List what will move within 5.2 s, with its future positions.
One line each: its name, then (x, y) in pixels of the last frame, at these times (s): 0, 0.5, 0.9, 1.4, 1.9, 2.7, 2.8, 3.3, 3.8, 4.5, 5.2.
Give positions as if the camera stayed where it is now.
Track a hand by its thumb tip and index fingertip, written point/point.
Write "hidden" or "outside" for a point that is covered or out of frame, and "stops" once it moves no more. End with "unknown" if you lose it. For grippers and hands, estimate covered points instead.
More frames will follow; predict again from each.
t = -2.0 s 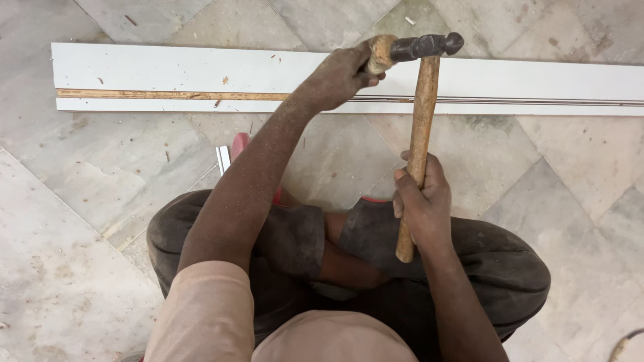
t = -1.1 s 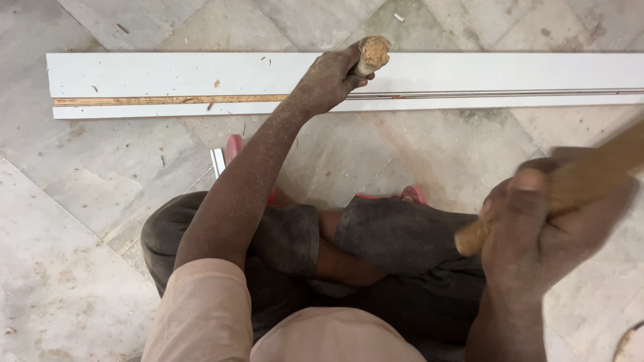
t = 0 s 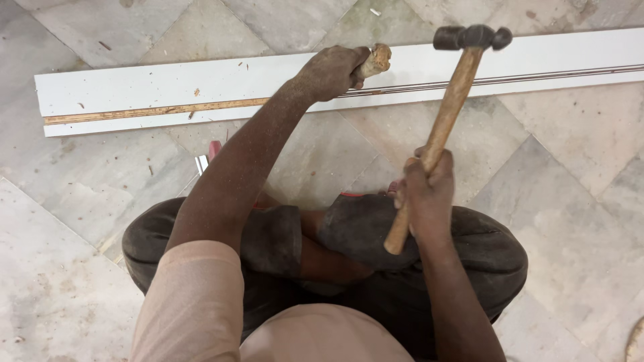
ball-peen hammer with wooden handle: (447, 119) (419, 131) (423, 125) (433, 126) (441, 120) (431, 124) (439, 121) (403, 121) (426, 117) (417, 119) (564, 92)
chisel with worn wooden handle: (366, 68) (367, 74) (334, 74) (352, 69) (359, 73) (351, 72) (352, 72) (329, 59) (355, 55) stops
left hand: (364, 80)/(363, 64) (359, 83)/(359, 74) (333, 85)/(329, 75) (353, 83)/(347, 68) (356, 86)/(358, 63) (353, 89)/(350, 68) (352, 88)/(350, 69) (333, 71)/(327, 50) (357, 70)/(357, 38) (355, 71)/(354, 47) (356, 67)/(357, 35)
right hand: (408, 162)/(411, 155) (400, 165)/(400, 157) (402, 167)/(401, 157) (408, 163)/(409, 155) (408, 161)/(410, 152) (407, 164)/(407, 155) (406, 165)/(408, 156) (384, 163)/(383, 155) (402, 160)/(401, 150) (399, 164)/(399, 151) (479, 151)/(488, 137)

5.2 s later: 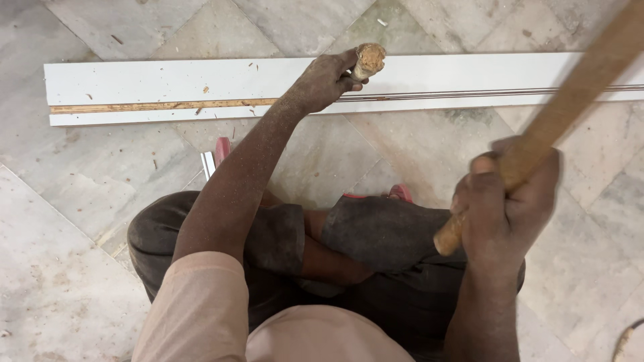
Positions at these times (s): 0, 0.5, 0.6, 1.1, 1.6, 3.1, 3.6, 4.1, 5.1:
ball-peen hammer with wooden handle: (558, 116) (509, 102) (404, 135) (410, 143) (425, 142) (423, 138) (422, 137) (423, 135) (520, 115)
chisel with worn wooden handle: (362, 69) (366, 75) (366, 79) (367, 83) (380, 86) (367, 76) stops
left hand: (361, 84)/(363, 55) (364, 90)/(363, 67) (367, 92)/(366, 66) (365, 95)/(372, 71) (375, 103)/(375, 84) (368, 90)/(367, 62) stops
right hand: (480, 166)/(489, 154) (435, 160)/(444, 154) (386, 173)/(389, 170) (392, 174)/(392, 170) (399, 173)/(400, 166) (400, 166)/(400, 161) (398, 168)/(397, 163) (398, 169)/(399, 162) (446, 163)/(456, 154)

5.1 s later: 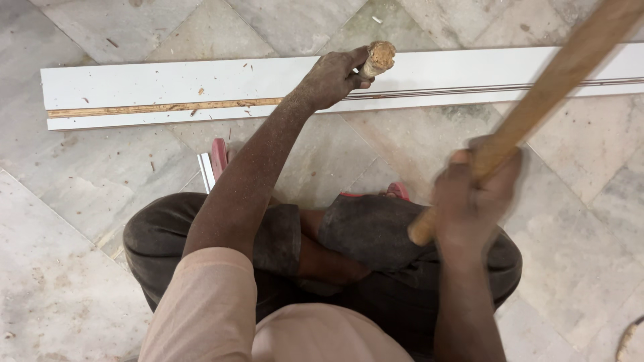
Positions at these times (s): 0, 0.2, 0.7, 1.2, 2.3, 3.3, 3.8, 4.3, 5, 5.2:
ball-peen hammer with wooden handle: (533, 111) (419, 124) (470, 121) (421, 143) (421, 140) (470, 131) (448, 128) (433, 131) (470, 126) (462, 131)
chisel with worn wooden handle: (370, 67) (373, 74) (376, 73) (381, 86) (379, 79) (357, 76) (373, 73) (378, 74) (368, 80) (373, 79)
left hand: (371, 82)/(371, 54) (372, 86)/(372, 53) (373, 90)/(374, 67) (376, 97)/(375, 85) (376, 93)/(380, 69) (356, 91)/(357, 69) (371, 88)/(373, 62) (375, 88)/(381, 65) (366, 94)/(371, 70) (370, 96)/(375, 69)
right hand: (455, 161)/(466, 151) (404, 165)/(405, 159) (436, 164)/(438, 158) (402, 174)/(402, 170) (402, 176)/(401, 169) (433, 162)/(435, 157) (418, 163)/(418, 156) (406, 167)/(407, 160) (433, 159)/(436, 155) (430, 162)/(432, 157)

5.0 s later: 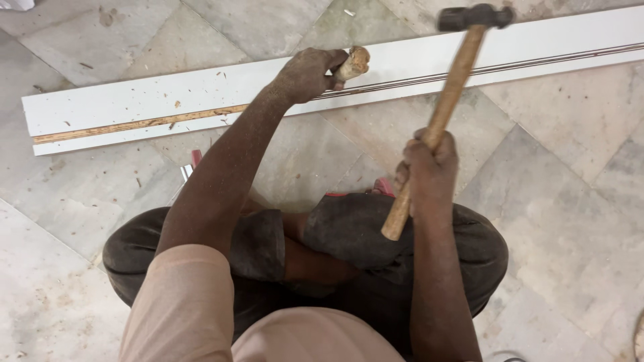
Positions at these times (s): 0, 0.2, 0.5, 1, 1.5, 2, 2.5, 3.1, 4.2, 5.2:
ball-peen hammer with wooden handle: (446, 106) (438, 111) (460, 105) (425, 111) (423, 114) (418, 113) (448, 102) (402, 127) (419, 110) (412, 103)
chisel with worn wooden handle: (345, 70) (350, 68) (349, 68) (352, 66) (326, 58) (350, 65) (356, 61) (352, 71) (355, 57) (355, 53)
left hand: (344, 84)/(347, 59) (349, 86)/(351, 58) (348, 84)/(351, 55) (349, 81)/(352, 55) (327, 74)/(323, 54) (348, 80)/(351, 53) (354, 77)/(357, 54) (351, 81)/(352, 64) (356, 71)/(354, 45) (354, 69)/(353, 44)
right hand: (412, 143)/(415, 139) (410, 146)/(411, 141) (423, 146)/(426, 137) (397, 151)/(400, 143) (397, 148)/(400, 142) (394, 148)/(395, 142) (411, 149)/(414, 138) (388, 161)/(386, 152) (395, 146)/(396, 140) (390, 146)/(390, 140)

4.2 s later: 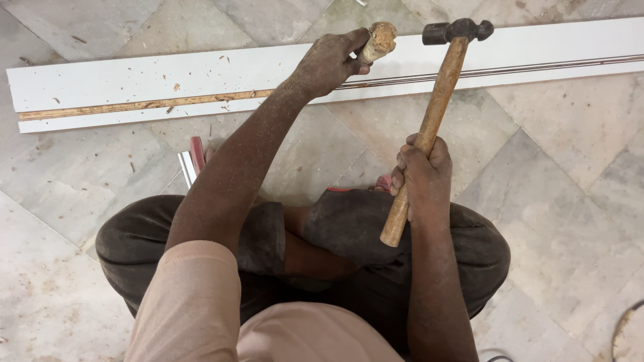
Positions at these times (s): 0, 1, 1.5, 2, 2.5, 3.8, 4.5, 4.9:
ball-peen hammer with wooden handle: (435, 113) (429, 105) (458, 96) (452, 97) (492, 100) (457, 106) (451, 104) (446, 104)
right hand: (407, 147)/(408, 141) (403, 148)/(403, 141) (434, 144)/(438, 132) (431, 143)/(434, 139) (424, 141)/(429, 139) (420, 146)/(423, 140) (416, 147)/(418, 140) (414, 149)/(417, 143)

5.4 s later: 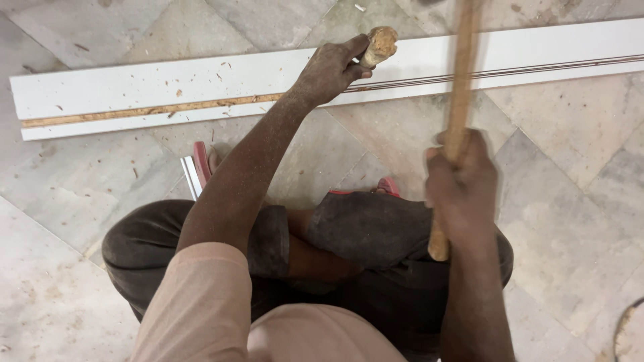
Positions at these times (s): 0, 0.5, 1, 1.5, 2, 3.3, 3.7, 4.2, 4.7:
ball-peen hammer with wooden handle: (458, 106) (498, 109) (444, 118) (466, 119) (435, 135) (449, 134) (437, 132) (416, 134) (405, 129)
chisel with worn wooden handle: (371, 56) (371, 55) (382, 64) (393, 66) (397, 74) (325, 63) (318, 82) (263, 97) (287, 61)
long white grooved board: (324, 77) (324, 77) (324, 77) (324, 77) (324, 77) (324, 77) (334, 75) (273, 91) (251, 89)
left hand: (372, 69)/(368, 44) (373, 71)/(369, 46) (380, 79)/(383, 51) (390, 84)/(392, 61) (393, 88)/(395, 66) (337, 92)/(333, 51) (330, 122)/(334, 52) (273, 136)/(276, 72) (296, 72)/(281, 48)
right hand: (434, 155)/(439, 145) (452, 147)/(457, 140) (421, 150)/(425, 146) (431, 158)/(432, 152) (420, 159)/(420, 156) (427, 155)/(425, 153) (417, 156)/(416, 154) (400, 161)/(398, 157) (392, 161)/(390, 157)

